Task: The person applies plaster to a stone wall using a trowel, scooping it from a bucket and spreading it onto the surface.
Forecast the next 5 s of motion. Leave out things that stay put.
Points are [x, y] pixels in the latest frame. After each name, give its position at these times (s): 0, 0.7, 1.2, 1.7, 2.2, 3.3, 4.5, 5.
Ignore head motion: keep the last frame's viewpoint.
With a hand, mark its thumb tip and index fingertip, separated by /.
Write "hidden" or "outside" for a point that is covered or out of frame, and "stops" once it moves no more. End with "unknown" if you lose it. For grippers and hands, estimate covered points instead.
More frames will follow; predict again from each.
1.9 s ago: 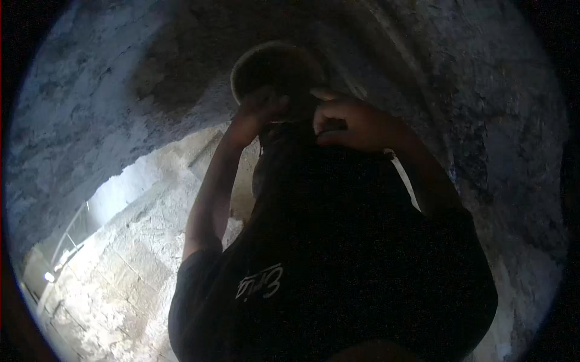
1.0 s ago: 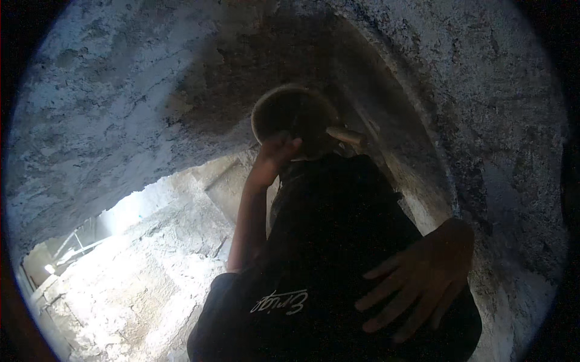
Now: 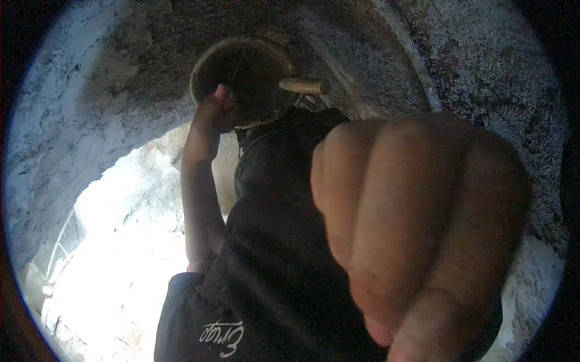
round plaster bucket: [245, 81] [241, 83] [247, 85] [258, 80] [264, 81] [262, 87] [269, 85] [268, 84]
wooden-handled trowel: [283, 84] [285, 88] [282, 78] [287, 82] [297, 80] [295, 101] [300, 94] [293, 106]
left hand: [216, 91]/[227, 99] [236, 103]/[247, 108] [285, 116]/[288, 114] [306, 109]/[311, 109] [314, 120]/[318, 114] [314, 124]/[308, 125] [331, 123]/[328, 119] [329, 118]/[327, 112]
right hand: [366, 331]/[330, 316] [302, 104]/[294, 84] [299, 95]/[289, 76] [306, 96]/[298, 78] [318, 93]/[313, 75] [316, 111]/[308, 93] [325, 93]/[328, 89] [316, 100]/[319, 104]

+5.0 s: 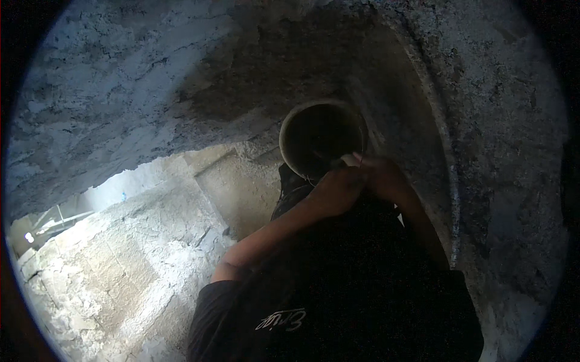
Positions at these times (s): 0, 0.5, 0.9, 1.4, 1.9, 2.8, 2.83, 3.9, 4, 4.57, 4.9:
round plaster bucket: [323, 139] [324, 138] [324, 137] [320, 138] [304, 124] [304, 117] [306, 118] [314, 127] [313, 125] [298, 122] [295, 123]
wooden-handled trowel: [336, 162] [339, 158] [335, 158] [328, 159] [347, 152] [342, 136] [340, 137] [377, 160] [378, 160] [371, 160] [334, 143]
left hand: [367, 181]/[365, 174] [359, 184]/[363, 177] [361, 183]/[362, 175] [361, 181]/[357, 178] [315, 136]/[316, 146] [302, 132]/[307, 128] [305, 131]/[309, 128] [291, 125]/[290, 136] [288, 123]/[288, 131] [271, 126]/[280, 130] [273, 128]/[279, 129]
right hand: [357, 161]/[358, 164] [360, 162]/[359, 159] [350, 168]/[354, 158] [340, 166]/[339, 153] [388, 170]/[384, 153] [373, 166]/[368, 143] [371, 165]/[364, 144] [404, 188]/[394, 172] [411, 190]/[398, 173] [402, 187]/[401, 165] [365, 160]/[357, 161]

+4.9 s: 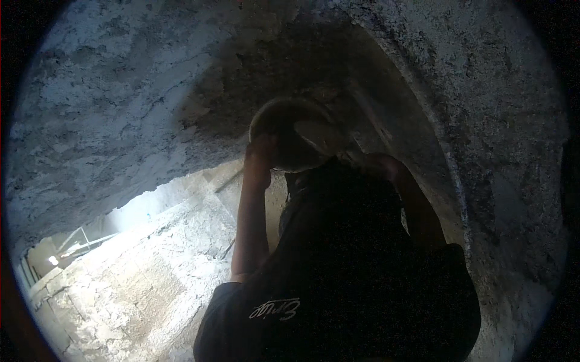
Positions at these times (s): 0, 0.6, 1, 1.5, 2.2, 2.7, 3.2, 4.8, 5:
round plaster bucket: [290, 134] [293, 136] [287, 132] [295, 130] [298, 132] [300, 132] [309, 137] [298, 143] [292, 144]
wooden-handled trowel: [335, 147] [346, 150] [371, 156] [348, 149] [370, 157] [351, 150] [347, 154] [369, 133] [392, 112]
left hand: [270, 142]/[277, 142] [266, 152]/[264, 149] [258, 142]/[264, 142] [285, 139]/[283, 151] [284, 144]/[288, 145] [283, 134]/[282, 144] [279, 141]/[277, 148] [296, 148]/[303, 155] [285, 142]/[294, 143]
right hand: [367, 159]/[361, 161] [358, 165]/[361, 159] [389, 174]/[389, 167] [377, 155]/[380, 144] [398, 166]/[396, 161] [372, 173]/[370, 158] [362, 170]/[363, 167] [410, 153]/[410, 128] [400, 162]/[395, 147]

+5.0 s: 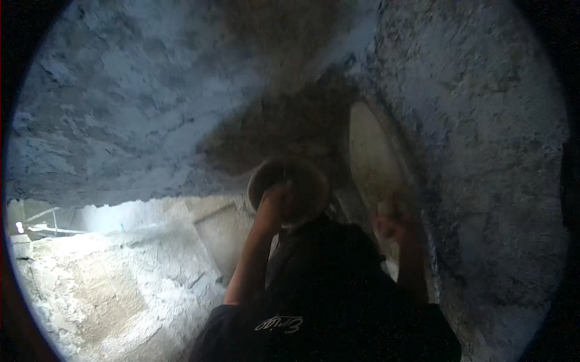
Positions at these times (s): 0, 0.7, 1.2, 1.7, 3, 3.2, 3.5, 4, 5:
round plaster bucket: [289, 190] [291, 186] [288, 185] [291, 183] [296, 181] [296, 181] [282, 180] [291, 182] [307, 192]
wooden-handled trowel: [379, 174] [367, 156] [339, 193] [321, 195] [336, 197] [337, 196] [347, 210] [359, 189] [341, 192]
left hand: [284, 187]/[291, 189] [285, 184]/[288, 192] [274, 178]/[275, 190] [267, 181]/[274, 186] [263, 178]/[263, 182] [263, 175]/[266, 180] [260, 175]/[259, 182] [289, 186]/[290, 195] [305, 194]/[306, 208]
right hand: [380, 215]/[377, 203] [372, 208]/[361, 189] [348, 214]/[353, 203] [337, 210]/[344, 197] [355, 209]/[355, 204] [356, 212]/[356, 205] [365, 223]/[365, 215] [373, 212]/[375, 195] [376, 199]/[373, 190]

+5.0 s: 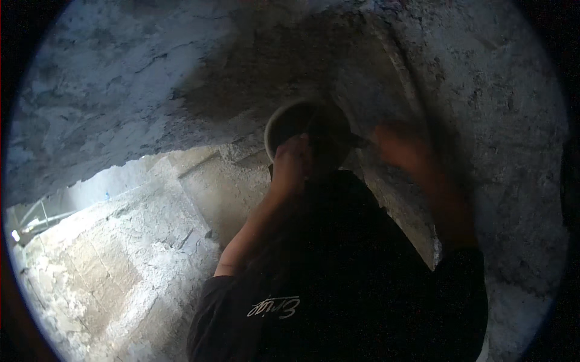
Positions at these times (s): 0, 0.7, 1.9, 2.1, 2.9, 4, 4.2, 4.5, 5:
round plaster bucket: [307, 137] [315, 136] [309, 129] [297, 126] [292, 130] [289, 132] [290, 132] [285, 130] [285, 127]
wooden-handled trowel: [344, 138] [347, 159] [336, 148] [334, 138] [331, 150] [328, 152] [328, 151] [328, 145] [332, 143]
left hand: [305, 140]/[307, 155] [323, 141]/[321, 154] [300, 148]/[305, 140] [285, 137]/[287, 129] [279, 134]/[284, 132] [277, 131]/[283, 138] [278, 131]/[284, 140] [274, 129]/[281, 139] [271, 125]/[274, 133]
right hand: [384, 149]/[380, 139] [384, 161]/[383, 154] [365, 164]/[359, 154] [360, 159]/[357, 144] [360, 167]/[356, 148] [357, 172]/[355, 151] [358, 172]/[356, 153] [358, 167]/[356, 151] [359, 164]/[358, 147]

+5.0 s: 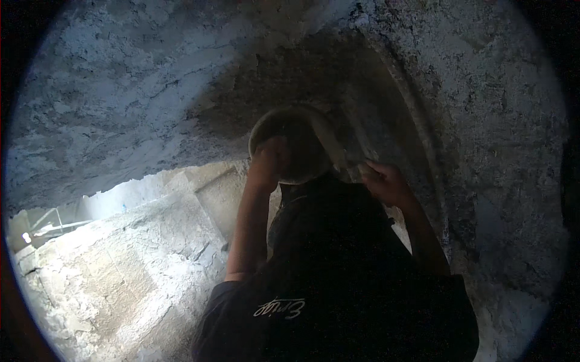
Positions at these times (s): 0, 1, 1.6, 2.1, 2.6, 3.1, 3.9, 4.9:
round plaster bucket: [293, 144] [288, 143] [304, 145] [313, 147] [308, 142] [293, 145] [285, 148] [288, 148]
wooden-handled trowel: [338, 157] [342, 148] [353, 162] [355, 171] [342, 174] [329, 148] [327, 164] [338, 165]
left hand: [279, 143]/[282, 149] [277, 144]/[281, 150] [315, 151]/[317, 153] [318, 158]/[319, 150] [318, 143]/[316, 153] [288, 151]/[288, 151] [287, 154]/[292, 152] [289, 149]/[292, 157]
right hand: [364, 177]/[363, 160] [378, 175]/[373, 150] [386, 181]/[381, 161] [383, 187]/[380, 174] [365, 188]/[360, 179] [353, 179]/[351, 156] [349, 184]/[348, 161] [360, 183]/[358, 176]

